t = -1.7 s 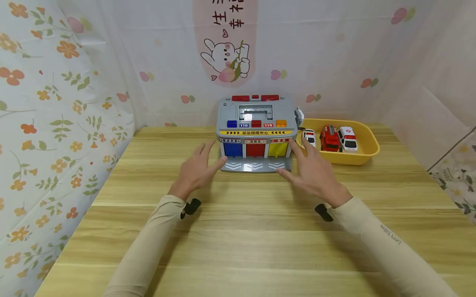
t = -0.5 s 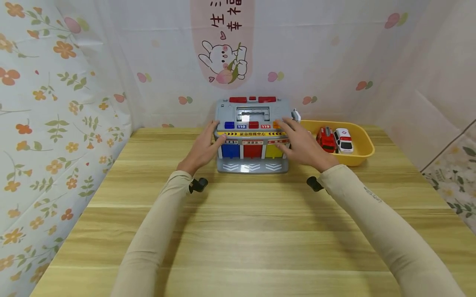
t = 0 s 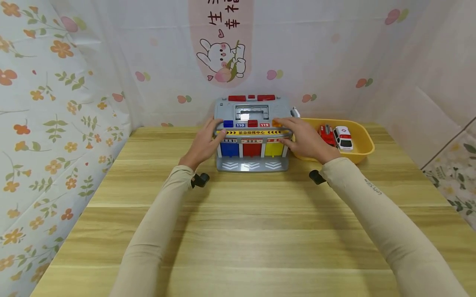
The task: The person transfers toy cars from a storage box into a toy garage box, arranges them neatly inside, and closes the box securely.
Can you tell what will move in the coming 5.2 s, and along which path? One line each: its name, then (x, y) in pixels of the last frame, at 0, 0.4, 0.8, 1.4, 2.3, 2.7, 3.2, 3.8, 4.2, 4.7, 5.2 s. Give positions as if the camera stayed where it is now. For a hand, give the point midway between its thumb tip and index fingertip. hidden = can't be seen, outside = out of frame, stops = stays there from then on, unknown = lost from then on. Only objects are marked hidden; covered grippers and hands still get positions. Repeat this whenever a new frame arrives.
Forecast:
right hand: (280, 131) (280, 131) (280, 131) (280, 131) (280, 131) (283, 127) (298, 123) (319, 123) (334, 128) (345, 136) (343, 138)

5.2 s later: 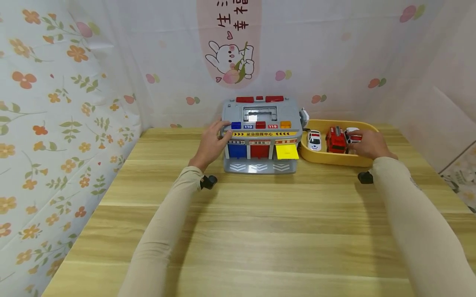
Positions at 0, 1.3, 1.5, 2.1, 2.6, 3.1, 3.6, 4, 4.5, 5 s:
white toy ambulance: (353, 137) (353, 129) (348, 128) (329, 140) (319, 144) (312, 150) (309, 160) (296, 169) (285, 168) (285, 166)
right hand: (353, 140) (353, 130) (349, 130) (330, 143) (322, 148) (315, 155) (309, 164) (297, 170) (287, 173) (287, 170)

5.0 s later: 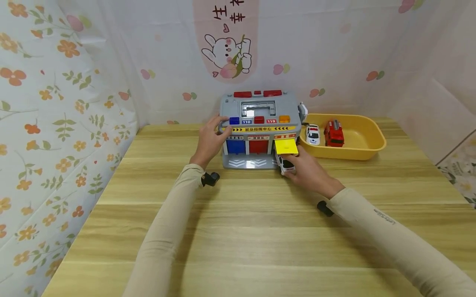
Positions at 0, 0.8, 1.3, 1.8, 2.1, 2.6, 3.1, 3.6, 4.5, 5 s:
right hand: (286, 166) (292, 161) (292, 160) (292, 155) (291, 154) (292, 149) (295, 152) (304, 129) (290, 134) (289, 133)

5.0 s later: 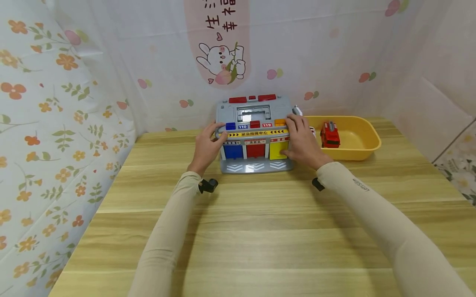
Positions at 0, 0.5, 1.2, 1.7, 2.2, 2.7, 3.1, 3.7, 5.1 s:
right hand: (285, 136) (285, 134) (273, 131) (262, 134) (262, 134) (261, 134) (261, 134) (262, 133) (324, 129)

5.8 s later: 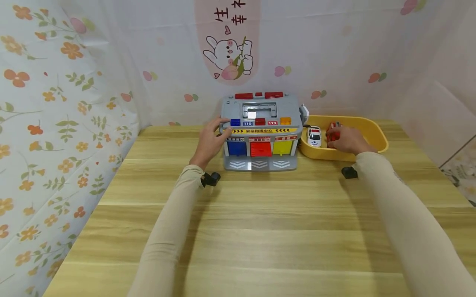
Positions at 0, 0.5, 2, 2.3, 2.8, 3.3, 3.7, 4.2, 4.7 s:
red toy fire truck: (334, 133) (337, 130) (324, 143) (319, 148) (302, 160) (279, 166) (265, 169) (264, 167) (262, 165)
right hand: (332, 140) (333, 137) (321, 152) (316, 157) (299, 170) (276, 176) (263, 178) (264, 170) (262, 164)

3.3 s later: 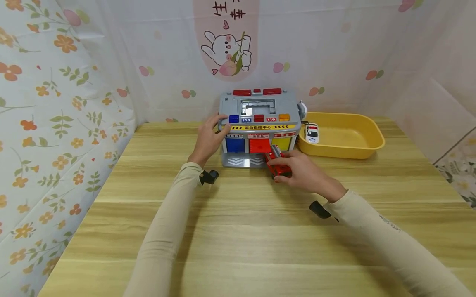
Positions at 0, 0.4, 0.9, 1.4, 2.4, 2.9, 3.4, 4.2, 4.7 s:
red toy fire truck: (277, 163) (263, 166) (262, 164) (261, 162) (260, 161) stops
right hand: (275, 173) (261, 175) (262, 167) (261, 161) (265, 162) (267, 154) (268, 156) (271, 154) (267, 165)

